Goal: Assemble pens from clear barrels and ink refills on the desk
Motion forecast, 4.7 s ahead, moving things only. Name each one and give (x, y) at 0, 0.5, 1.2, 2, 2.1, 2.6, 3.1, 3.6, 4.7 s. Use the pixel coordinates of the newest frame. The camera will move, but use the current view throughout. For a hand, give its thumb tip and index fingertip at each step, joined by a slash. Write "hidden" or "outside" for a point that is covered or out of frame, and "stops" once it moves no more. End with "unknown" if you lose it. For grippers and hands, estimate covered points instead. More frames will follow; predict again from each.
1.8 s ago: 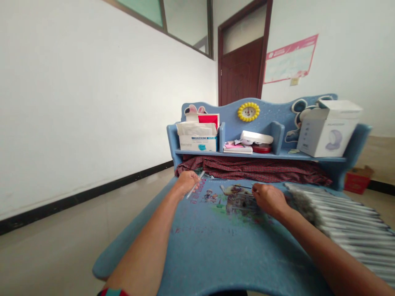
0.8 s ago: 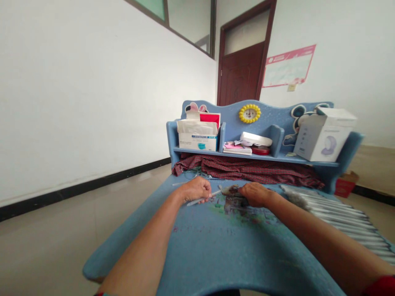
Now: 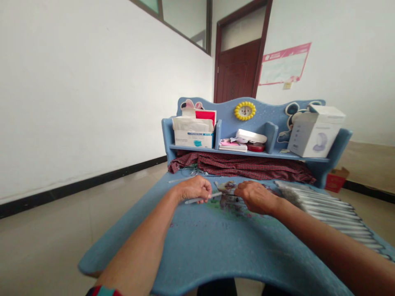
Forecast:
clear pen barrel: (203, 198) (208, 201) (216, 182) (218, 194) (219, 194) (223, 197) stops
left hand: (212, 199)/(210, 199) (218, 202)/(216, 202) (219, 180)/(220, 177) (225, 191)/(225, 190) (226, 192)/(227, 191) (230, 197)/(230, 195) (229, 198)/(230, 196) (229, 202)/(230, 200) (231, 202)/(231, 201)
right hand: (244, 197)/(238, 198) (241, 195)/(238, 198) (246, 184)/(244, 187) (240, 188)/(238, 188) (243, 188)/(240, 186) (245, 192)/(243, 187) (244, 194)/(243, 190) (241, 197)/(240, 196) (241, 199)/(239, 201)

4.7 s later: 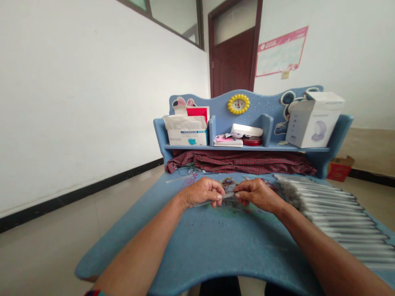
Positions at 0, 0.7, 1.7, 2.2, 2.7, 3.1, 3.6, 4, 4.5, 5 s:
clear pen barrel: (215, 198) (218, 198) (220, 201) (219, 201) (231, 196) (235, 193) (232, 191) (230, 191) (231, 188) (233, 184)
left hand: (224, 200)/(225, 199) (227, 201)/(228, 199) (226, 202)/(227, 208) (225, 203)/(226, 209) (228, 200)/(228, 204) (233, 199)/(231, 200) (228, 198)/(227, 201) (226, 195)/(222, 204) (225, 193)/(222, 197) (227, 188)/(225, 190)
right hand: (235, 197)/(234, 198) (236, 193)/(244, 203) (237, 195)/(236, 200) (236, 195)/(240, 204) (236, 190)/(243, 200) (239, 186)/(244, 198) (236, 188)/(241, 199) (236, 182)/(242, 194) (235, 182)/(234, 193) (240, 179)/(241, 190)

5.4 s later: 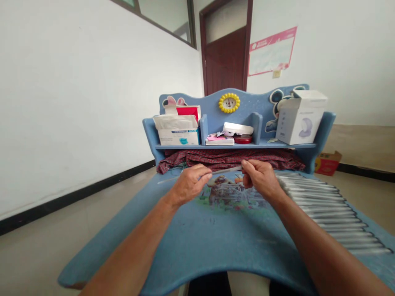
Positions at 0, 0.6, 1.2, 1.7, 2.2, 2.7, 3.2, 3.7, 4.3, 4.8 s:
clear pen barrel: (225, 170) (228, 174) (230, 180) (233, 185) (236, 185) (233, 183) (235, 187) (231, 184) (245, 174) (243, 177)
left hand: (212, 176)/(214, 175) (216, 180)/(214, 181) (218, 187)/(218, 193) (223, 193)/(220, 195) (225, 192)/(222, 199) (225, 189)/(224, 197) (227, 195)/(224, 198) (227, 190)/(224, 194) (205, 186)/(212, 183) (214, 189)/(215, 189)
right hand: (243, 161)/(245, 176) (243, 165)/(246, 177) (241, 167)/(245, 179) (243, 174)/(249, 185) (244, 174)/(250, 184) (243, 169)/(246, 181) (242, 174)/(247, 185) (232, 176)/(234, 182) (246, 169)/(247, 173) (244, 169)/(245, 174)

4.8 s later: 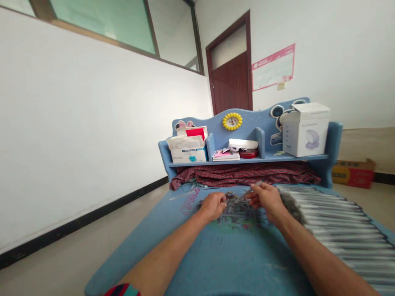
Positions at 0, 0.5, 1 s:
clear pen barrel: (249, 192) (242, 190) (241, 194)
left hand: (223, 205)/(224, 205) (228, 206)/(228, 205) (231, 210)/(231, 211)
right hand: (250, 184)/(252, 190) (245, 183)/(248, 189) (241, 187)/(244, 194)

